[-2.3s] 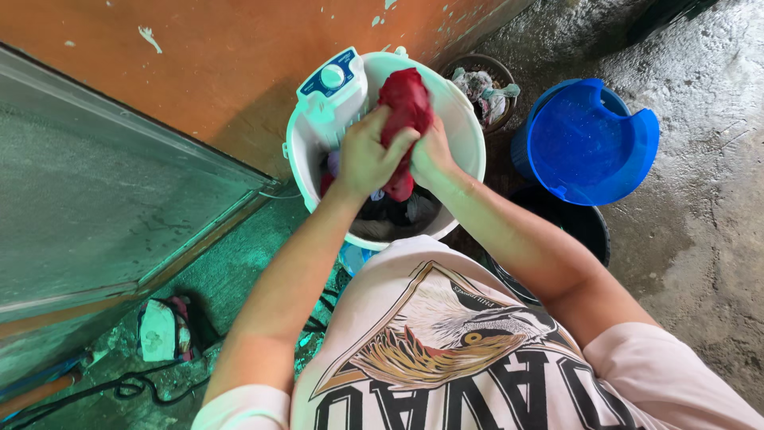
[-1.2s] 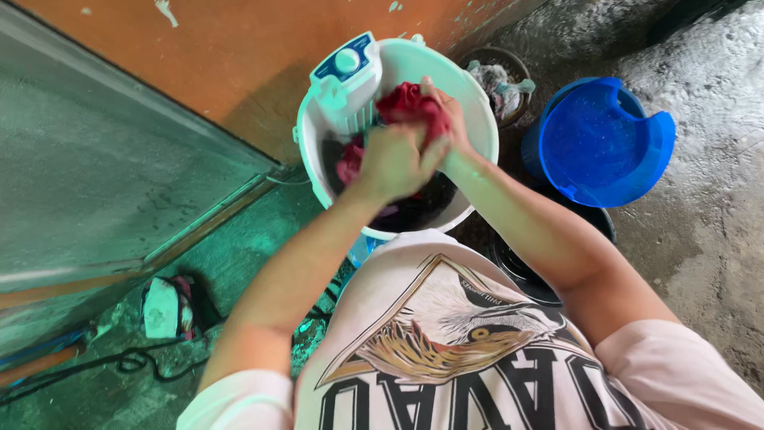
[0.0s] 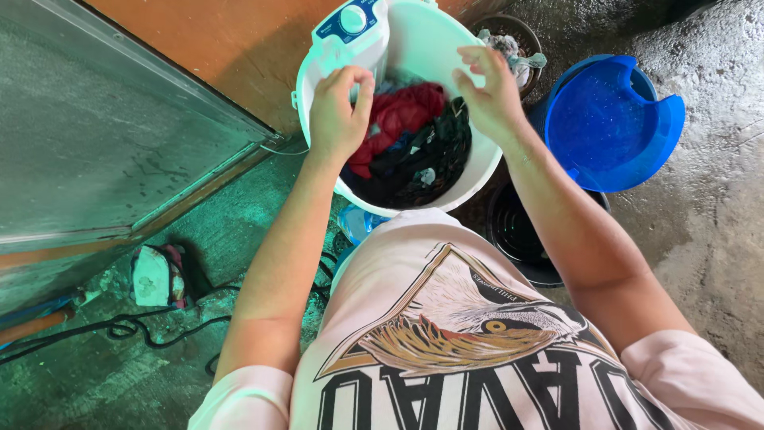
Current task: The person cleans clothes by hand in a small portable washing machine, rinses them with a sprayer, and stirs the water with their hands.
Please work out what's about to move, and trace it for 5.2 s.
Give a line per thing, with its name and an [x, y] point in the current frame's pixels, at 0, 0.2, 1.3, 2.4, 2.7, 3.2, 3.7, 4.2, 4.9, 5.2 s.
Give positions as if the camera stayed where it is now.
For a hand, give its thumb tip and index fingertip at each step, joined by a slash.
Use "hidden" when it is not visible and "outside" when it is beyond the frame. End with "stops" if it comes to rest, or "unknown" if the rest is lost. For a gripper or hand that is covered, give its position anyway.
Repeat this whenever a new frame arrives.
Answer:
left hand: [370, 83]/[368, 84] [377, 112]/[375, 109] [375, 154]/[370, 147] [347, 170]/[342, 157] [363, 172]/[354, 159] [342, 234]/[325, 230] [266, 325]/[251, 319] [234, 333]/[223, 325] [144, 374]/[133, 361] [97, 416]/[89, 403]
right hand: [454, 76]/[459, 53] [452, 102]/[456, 80] [464, 152]/[466, 131] [437, 172]/[448, 147] [437, 168]/[440, 141] [373, 195]/[350, 176] [296, 270]/[273, 248] [268, 304]/[249, 282] [176, 348]/[161, 321] [137, 384]/[124, 358]

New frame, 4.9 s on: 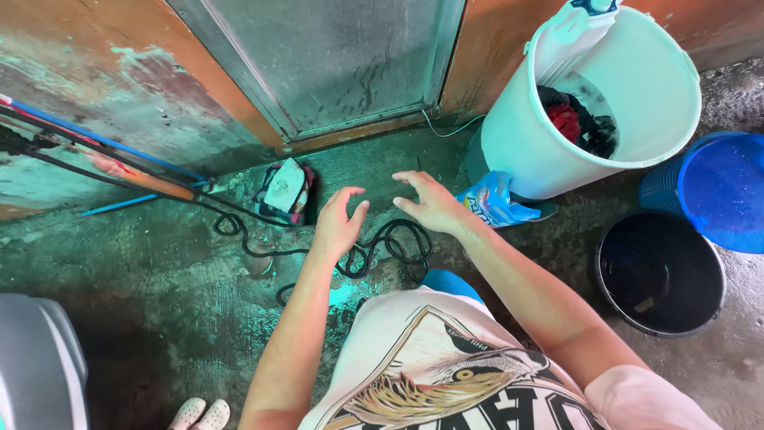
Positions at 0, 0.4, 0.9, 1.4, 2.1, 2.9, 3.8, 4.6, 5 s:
black hose spray nozzle: [14, 141] [14, 141] [14, 141] [14, 141] [14, 141] [12, 59] outside [62, 143] [87, 152]
left hand: [366, 206]/[359, 192] [304, 216]/[299, 203] [199, 197]/[194, 183] [85, 173]/[79, 160] outside outside outside outside/[17, 87] outside
right hand: [398, 204]/[396, 176] [345, 212]/[343, 187] [235, 203]/[235, 176] [140, 176]/[136, 149] outside outside outside [18, 194]/[27, 160] [33, 182]/[44, 167]

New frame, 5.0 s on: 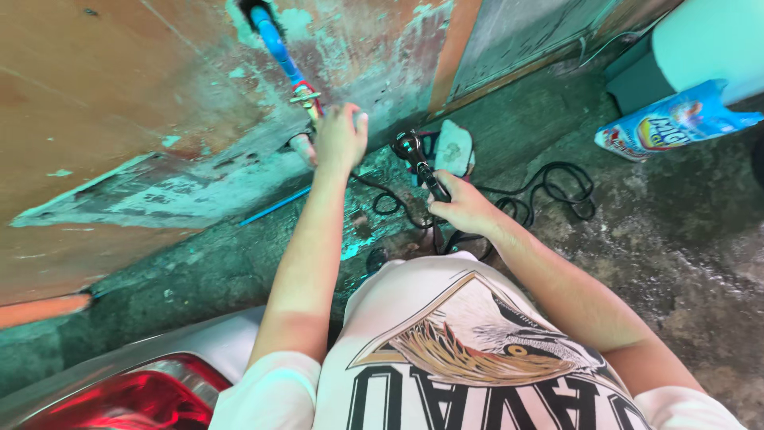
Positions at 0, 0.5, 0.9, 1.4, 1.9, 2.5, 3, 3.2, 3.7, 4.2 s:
black hose spray nozzle: [421, 166] [394, 163] [388, 172] [391, 176] [391, 175] [409, 189] [614, 236] [717, 277] outside outside
metal faucet handle: [306, 97] [323, 97] [314, 89] [326, 80] [330, 86] [331, 100] [416, 95] [416, 95] hidden hidden
left hand: [367, 117]/[358, 111] [344, 110]/[337, 105] [339, 114]/[334, 103] [342, 109]/[344, 98] [350, 111]/[346, 103] [357, 107]/[346, 114] [522, 183]/[526, 163] [594, 194]/[602, 172] outside outside
right hand: [432, 207]/[429, 190] [402, 205]/[401, 191] [402, 216]/[402, 200] [403, 217]/[400, 201] [402, 218]/[398, 202] [410, 230]/[408, 208] [569, 249]/[570, 248] [660, 278]/[655, 277] outside outside

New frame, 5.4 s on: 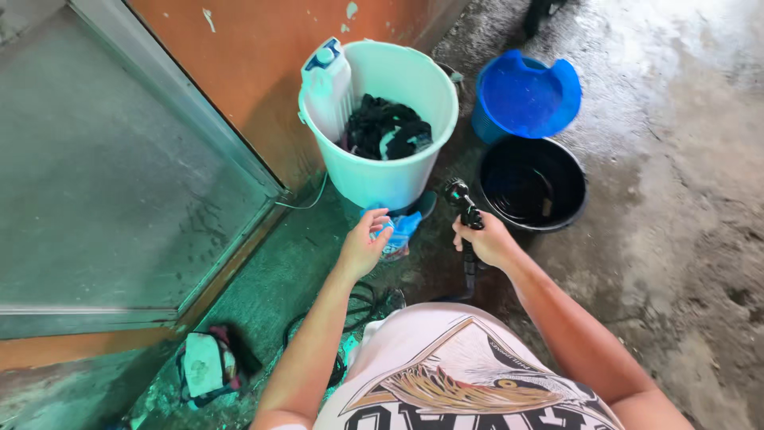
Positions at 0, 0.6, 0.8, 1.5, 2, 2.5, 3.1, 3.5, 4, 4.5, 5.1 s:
black hose spray nozzle: [464, 207] [469, 118] [474, 100] [462, 90] [434, 107] [435, 93] [431, 92] [439, 93] [422, 115] [437, 92] [440, 95]
left hand: [393, 225]/[387, 205] [409, 148]/[399, 132] [420, 126]/[407, 109] [420, 115]/[412, 103] [429, 80]/[424, 114] [427, 67]/[429, 95] [409, 71]/[416, 88] [373, 102]/[364, 89] [420, 90]/[411, 119] [420, 68]/[427, 94] [383, 118]/[374, 113]
right hand: [454, 226]/[456, 226] [465, 130]/[471, 142] [470, 112]/[477, 121] [460, 105]/[467, 113] [439, 117]/[445, 111] [432, 104]/[439, 100] [428, 105]/[433, 106] [434, 106]/[443, 115] [425, 124]/[434, 119] [433, 106]/[437, 107] [432, 105]/[444, 118]

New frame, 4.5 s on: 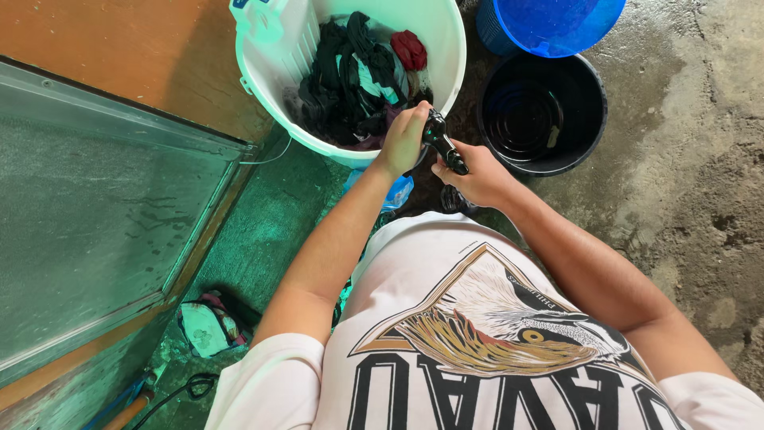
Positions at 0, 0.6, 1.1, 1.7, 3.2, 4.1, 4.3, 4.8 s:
black hose spray nozzle: [443, 142] [448, 136] [455, 131] [429, 169] [456, 132] [433, 140] [436, 130] [437, 124]
left hand: [423, 101]/[429, 132] [372, 145]/[361, 135] [374, 155]/[366, 147] [414, 129]/[404, 155] [390, 158]/[362, 123] [427, 99]/[434, 112] [424, 89]/[438, 103] [411, 78]/[438, 90]
right hand: [435, 171]/[441, 167] [436, 150]/[450, 168] [445, 148]/[456, 158] [434, 192]/[440, 175] [448, 149]/[459, 161] [428, 163]/[437, 139] [427, 156]/[437, 149] [426, 153]/[432, 156]

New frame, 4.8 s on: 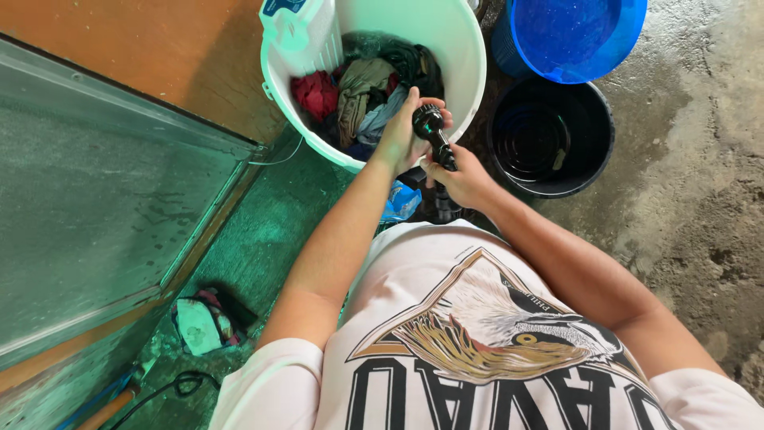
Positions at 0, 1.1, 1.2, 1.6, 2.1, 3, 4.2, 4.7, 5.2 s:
black hose spray nozzle: [436, 136] [451, 146] [451, 149] [452, 151] [463, 142] [469, 136] [461, 144] [450, 154] [457, 138]
left hand: [413, 90]/[439, 103] [382, 162]/[380, 152] [387, 162]/[386, 154] [397, 161]/[394, 153] [388, 165]/[383, 154] [397, 174]/[391, 165] [372, 161]/[364, 137] [377, 165]/[371, 141] [389, 160]/[378, 139]
right hand: [423, 164]/[429, 167] [442, 165]/[449, 171] [441, 166]/[449, 174] [442, 168]/[450, 173] [455, 161]/[461, 166] [465, 159]/[472, 161] [452, 167]/[459, 174] [444, 178]/[456, 186] [454, 159]/[462, 164]

